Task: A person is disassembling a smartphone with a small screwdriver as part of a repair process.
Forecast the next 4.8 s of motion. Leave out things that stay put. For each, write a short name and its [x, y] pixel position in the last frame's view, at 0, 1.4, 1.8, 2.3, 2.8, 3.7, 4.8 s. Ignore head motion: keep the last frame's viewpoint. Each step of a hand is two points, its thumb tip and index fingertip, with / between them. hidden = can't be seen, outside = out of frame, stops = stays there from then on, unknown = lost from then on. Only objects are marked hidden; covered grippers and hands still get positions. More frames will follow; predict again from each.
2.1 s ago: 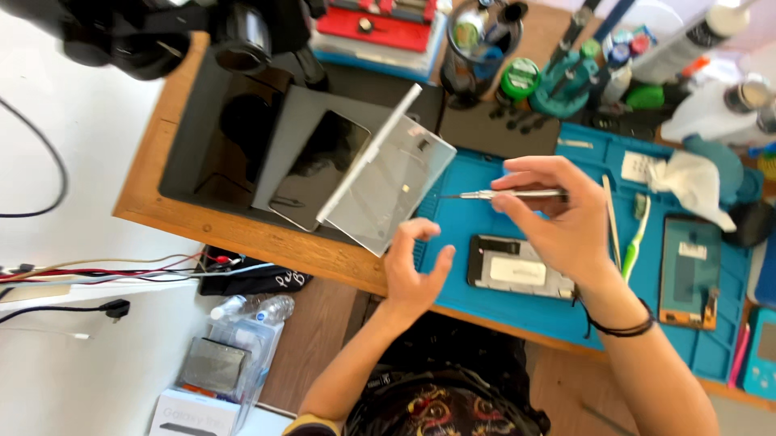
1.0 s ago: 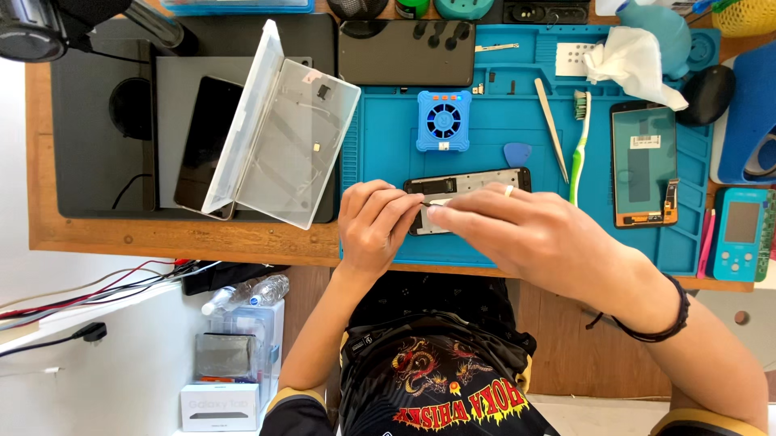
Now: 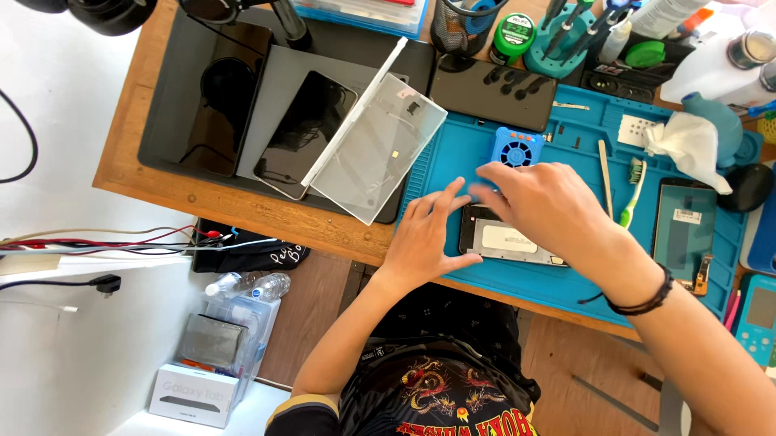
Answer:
small silver precision screwdriver: hidden [486, 187] [485, 187] [486, 187] [485, 185] [418, 99] [529, 196]
left hand: [480, 258]/[460, 181] [484, 258]/[461, 180] [484, 258]/[460, 180] [483, 260]/[458, 182] [483, 257]/[460, 182] [476, 237]/[461, 180] [473, 236]/[441, 164]
right hand: [485, 195]/[480, 180] [485, 203]/[467, 172] [473, 196]/[471, 185] [469, 202]/[457, 161] [481, 194]/[461, 164] [414, 104]/[402, 66] [524, 190]/[532, 166]

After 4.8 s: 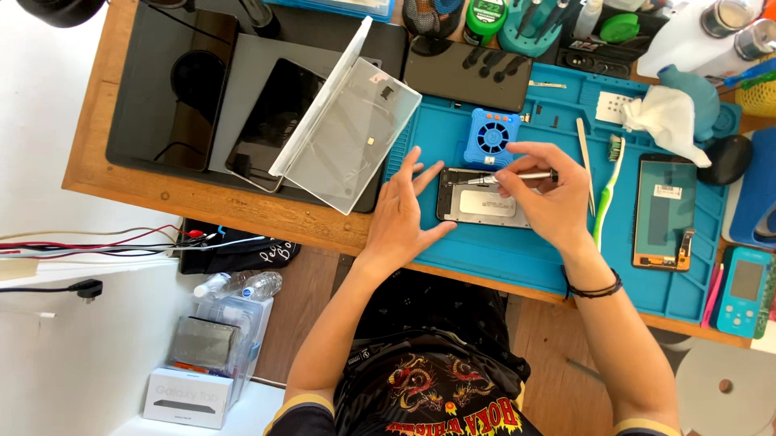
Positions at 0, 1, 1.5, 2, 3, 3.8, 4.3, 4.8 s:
small silver precision screwdriver: [506, 178] [498, 180] [497, 181] [496, 184] [464, 175] [447, 170] stops
left hand: [453, 222]/[416, 150] [454, 223]/[424, 151] [452, 223]/[445, 184] [451, 222]/[441, 167] [452, 224]/[440, 165] [454, 222]/[436, 163] stops
right hand: [501, 173]/[507, 147] [495, 176]/[500, 148] [494, 177]/[503, 150] [490, 178]/[494, 153] [463, 182]/[437, 162] [432, 176]/[428, 158] [447, 179]/[443, 171] [440, 177]/[418, 158]

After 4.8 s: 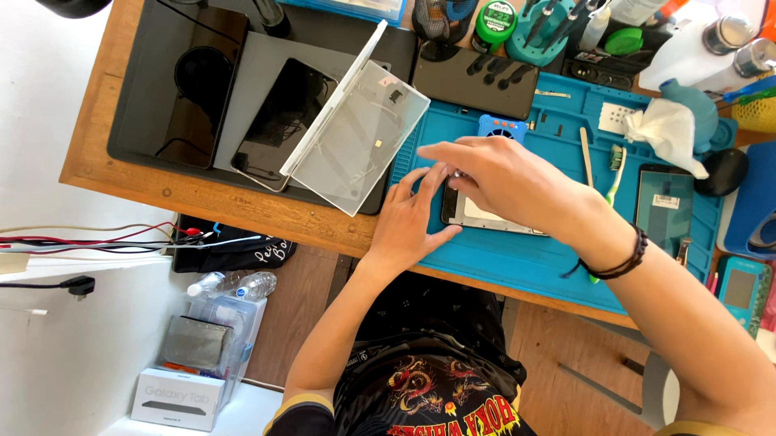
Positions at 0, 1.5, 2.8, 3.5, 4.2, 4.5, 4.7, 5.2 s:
small silver precision screwdriver: [455, 173] [407, 84] [499, 187] [497, 195] hidden hidden hidden hidden
left hand: [459, 227]/[443, 162] [459, 233]/[445, 168] [437, 199]/[439, 197] [466, 232]/[440, 169] stops
right hand: [450, 181]/[428, 160] [402, 86]/[399, 64] [487, 184]/[497, 171] [499, 197]/[486, 193] [444, 204]/[442, 197] [440, 180]/[452, 176] [445, 178]/[459, 182] [451, 199]/[430, 173]

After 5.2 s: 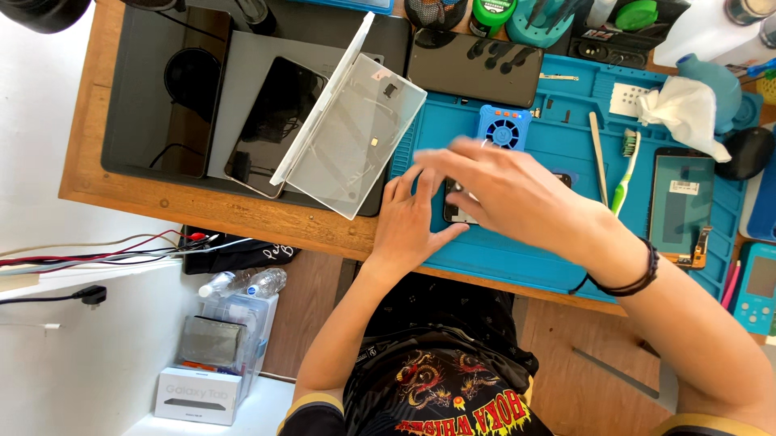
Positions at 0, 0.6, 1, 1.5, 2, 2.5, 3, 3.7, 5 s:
small silver precision screwdriver: hidden hidden hidden hidden [467, 126] [412, 71] [441, 72] [521, 169] [517, 205]
left hand: [468, 227]/[437, 163] [467, 227]/[438, 155] [468, 227]/[438, 154] [469, 226]/[439, 165] [465, 226]/[439, 152] [468, 232]/[443, 158] [470, 221]/[440, 152] [451, 183]/[450, 180] [454, 199]/[459, 203]
right hand: [452, 196]/[428, 170] [451, 194]/[454, 185] [453, 191]/[460, 183] [446, 197]/[437, 179] [457, 131]/[445, 92] [406, 72]/[402, 34] [427, 72]/[434, 26] [516, 172]/[527, 127] [520, 210]/[495, 183]

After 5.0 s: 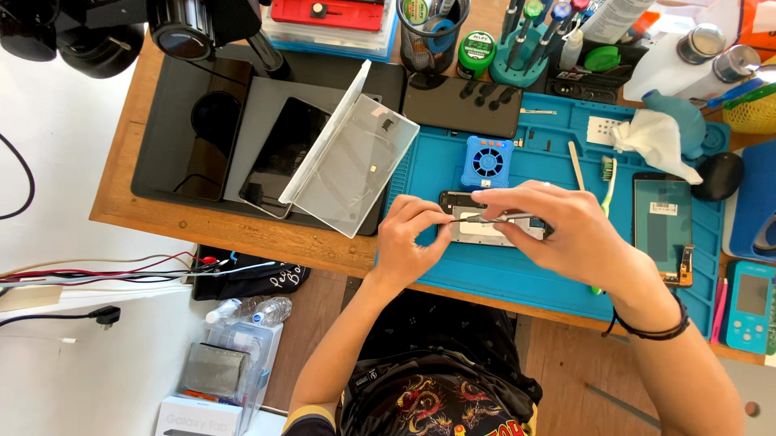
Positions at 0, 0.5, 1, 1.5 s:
small silver precision screwdriver: [497, 218] [479, 224] [462, 226] [448, 225]
left hand: [447, 218]/[451, 221] [457, 254]/[449, 196] [451, 244]/[444, 185] [451, 243]/[442, 193]
right hand: [502, 223]/[476, 198] [480, 229]/[453, 201] [456, 231]/[439, 216] [441, 232]/[425, 218]

